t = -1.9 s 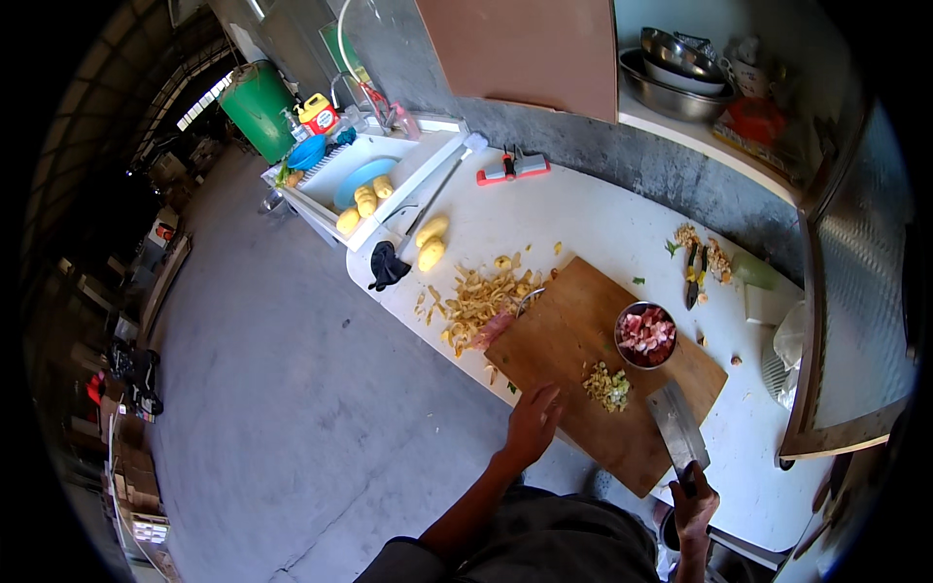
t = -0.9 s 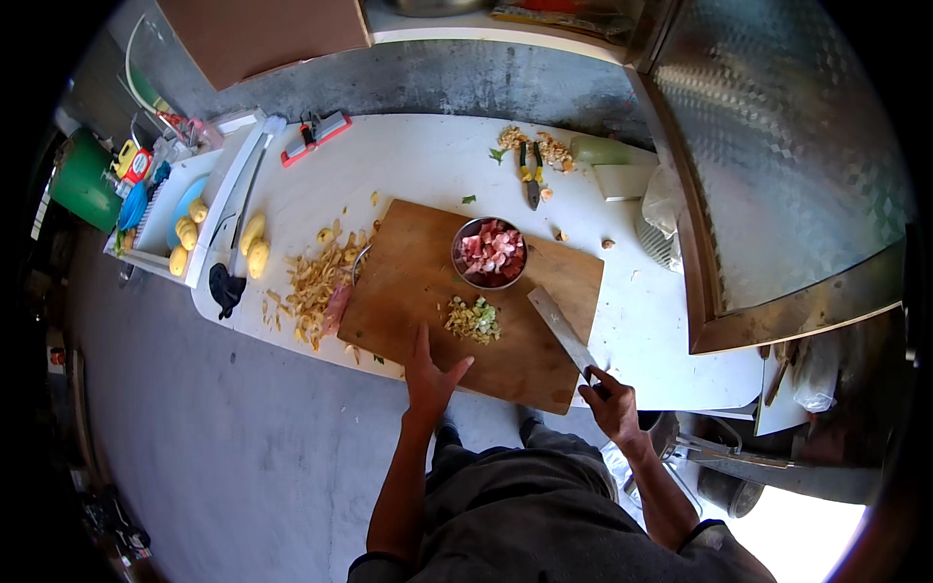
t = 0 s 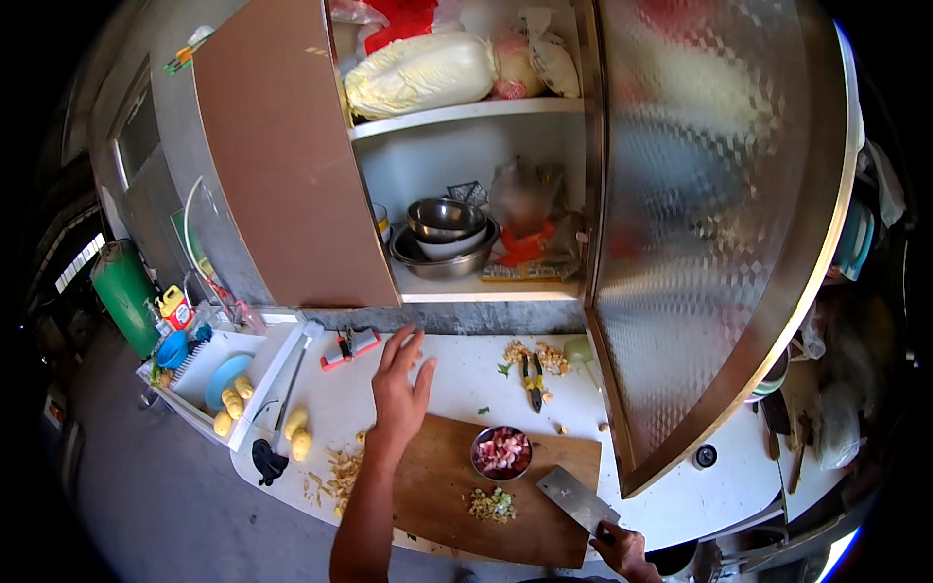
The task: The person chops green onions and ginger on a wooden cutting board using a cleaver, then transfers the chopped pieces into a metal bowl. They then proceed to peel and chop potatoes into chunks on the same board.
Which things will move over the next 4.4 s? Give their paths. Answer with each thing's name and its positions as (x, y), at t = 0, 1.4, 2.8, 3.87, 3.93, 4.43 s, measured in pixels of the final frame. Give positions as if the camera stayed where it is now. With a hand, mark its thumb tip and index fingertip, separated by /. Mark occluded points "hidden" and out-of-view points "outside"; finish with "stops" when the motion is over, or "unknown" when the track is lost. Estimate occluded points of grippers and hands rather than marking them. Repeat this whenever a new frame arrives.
steel cleaver: (577, 501) (582, 500) (514, 523) (467, 473) (468, 472) (458, 463)
round stainless steel bowl: (445, 219) (415, 399) (424, 474) stops
chopped green onion and ginger: (491, 504) (491, 504) (503, 504) (425, 467) stops
left hand: (438, 363)/(427, 333) (403, 452)/(398, 442) (512, 505)/(498, 482) (430, 458)/(425, 456) (436, 459)/(431, 457) (440, 474)/(437, 468)
right hand: (595, 544)/(604, 528) (601, 543)/(605, 528) (514, 560)/(513, 567) (478, 514)/(483, 527) (479, 514)/(484, 525) (468, 502)/(475, 515)

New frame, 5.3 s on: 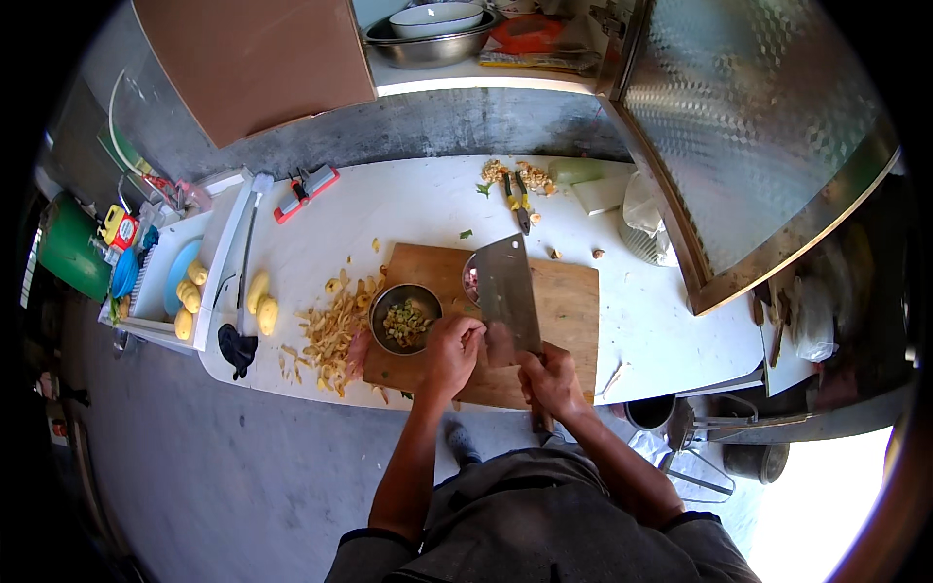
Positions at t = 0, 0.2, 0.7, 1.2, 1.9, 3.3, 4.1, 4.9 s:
steel cleaver: (507, 299) (564, 317) (606, 355) (635, 370) (702, 399) (601, 394) (587, 352) (555, 347)
small metal bowl of diced meat: (477, 278) (477, 278) (495, 279) (507, 282) (661, 346) stops
round stainless steel bowl: (407, 318) (407, 318) (407, 318) (407, 318) (407, 318) (432, 240) (443, 221) (439, 218)
chopped green onion and ginger: (405, 322) (405, 322) (405, 322) (405, 322) (405, 322) (429, 244) (438, 227) (434, 223)
left hand: (481, 330)/(478, 327) (495, 299)/(489, 295) (469, 300)/(451, 282) (484, 296)/(484, 299) (642, 338)/(632, 339) (428, 259)/(434, 267) (432, 234)/(437, 247) (372, 266)/(354, 258)
right hand: (521, 354)/(522, 367) (571, 371)/(569, 383) (608, 399)/(604, 405) (631, 415)/(626, 421) (689, 442)/(684, 449) (600, 447)/(596, 452) (599, 402)/(597, 411) (565, 395)/(563, 402)

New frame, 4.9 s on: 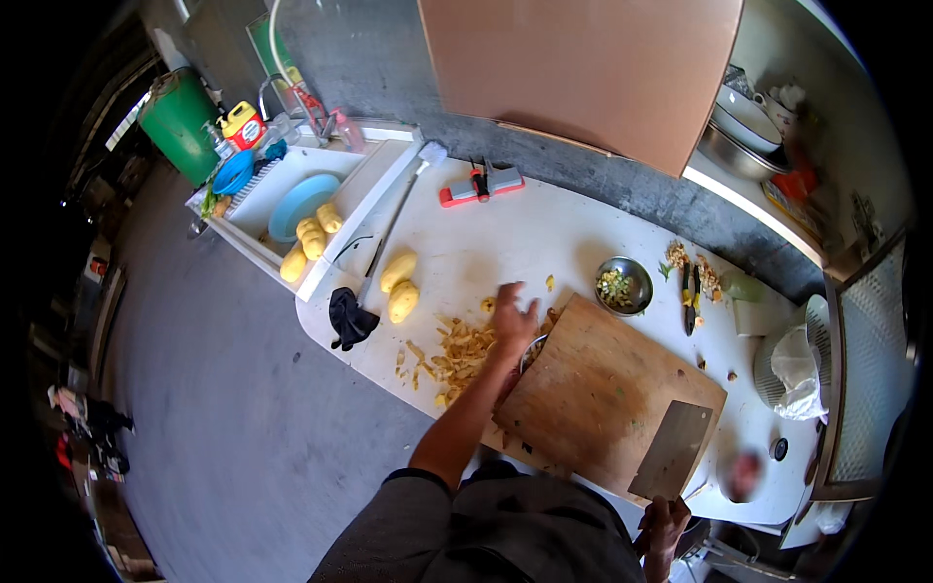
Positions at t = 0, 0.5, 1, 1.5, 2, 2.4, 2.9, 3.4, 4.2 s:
steel cleaver: (671, 450) (662, 449) (658, 450) (663, 440) (648, 420) (620, 415) (621, 411) (606, 401) (636, 409)
peeled potato: (402, 300) (399, 294) (426, 295) (574, 358) (611, 406) stops
left hand: (532, 300)/(517, 284) (413, 308)/(391, 289) (438, 313)/(417, 279) (558, 373)/(575, 340) (585, 416)/(606, 390) (595, 408)/(580, 396) (594, 409)/(581, 396) (598, 415)/(584, 396) (593, 414)/(589, 383)
right hand: (659, 496)/(653, 500) (650, 496)/(646, 502) (647, 494)/(643, 501) (649, 491)/(644, 496) (640, 485)/(644, 489) (635, 476)/(640, 477) (638, 468)/(643, 473) (619, 455)/(625, 458) (635, 462)/(634, 469)

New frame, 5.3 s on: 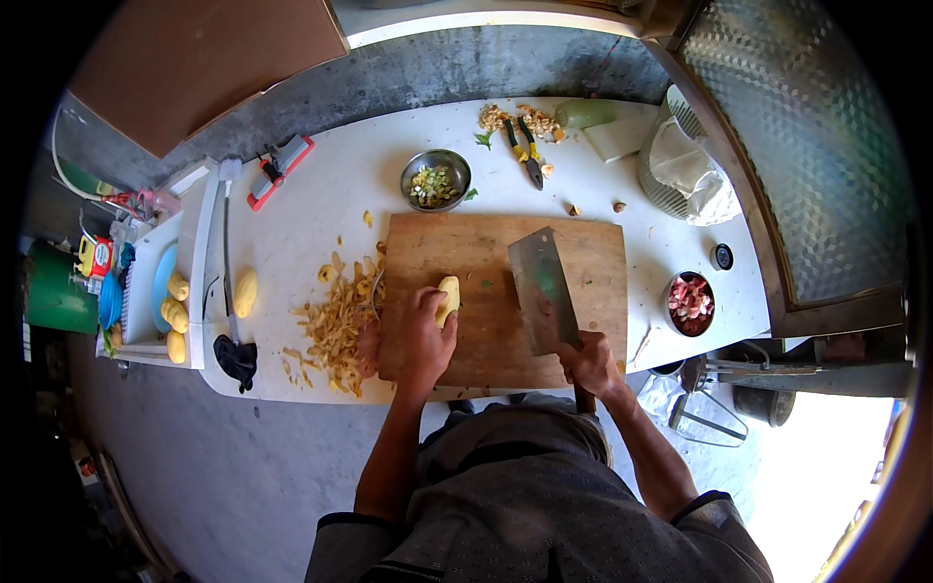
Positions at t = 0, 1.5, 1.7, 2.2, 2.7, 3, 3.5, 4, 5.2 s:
steel cleaver: (544, 291) (563, 298) (552, 302) (539, 312) (532, 306) (534, 310) (524, 298) (561, 307) (534, 327)
left hand: (458, 314)/(449, 296) (517, 323)/(501, 299) (517, 319)/(506, 311) (524, 317)/(511, 314) (527, 316)/(511, 312) (525, 317)/(510, 312) (523, 319)/(509, 313) (512, 324)/(507, 305) (501, 335)/(496, 308)
right hand: (559, 346)/(566, 362) (582, 365)/(585, 371) (575, 367)/(580, 372) (566, 373)/(571, 378) (558, 364)/(563, 368) (561, 366)/(566, 371) (541, 337)/(541, 318) (582, 353)/(582, 337) (558, 371)/(557, 344)

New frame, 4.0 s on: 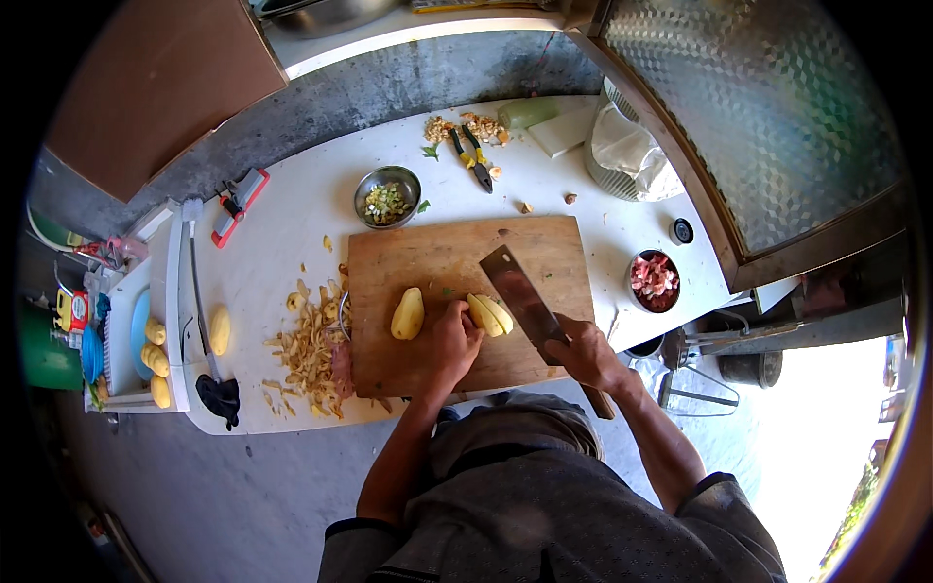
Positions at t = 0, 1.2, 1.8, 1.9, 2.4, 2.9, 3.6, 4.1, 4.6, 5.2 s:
steel cleaver: (522, 302) (500, 326) (488, 329) (488, 332) (486, 323) (491, 337) (491, 340) (493, 346) (482, 332) (479, 331)
peeled potato: (488, 315) (470, 321) (476, 321) stops
left hand: (478, 327)/(471, 309) (469, 339)/(460, 313) (474, 337)/(479, 321) (473, 336)/(479, 323) (472, 339)/(478, 325) stops
right hand: (550, 344)/(548, 328) (530, 365)/(526, 340) (533, 374)/(529, 358) (533, 377)/(528, 361) (529, 367)/(527, 357) (537, 379)/(534, 366) (538, 378)/(533, 372) (542, 387)/(538, 377) (530, 372)/(526, 367) (527, 369)/(526, 367)

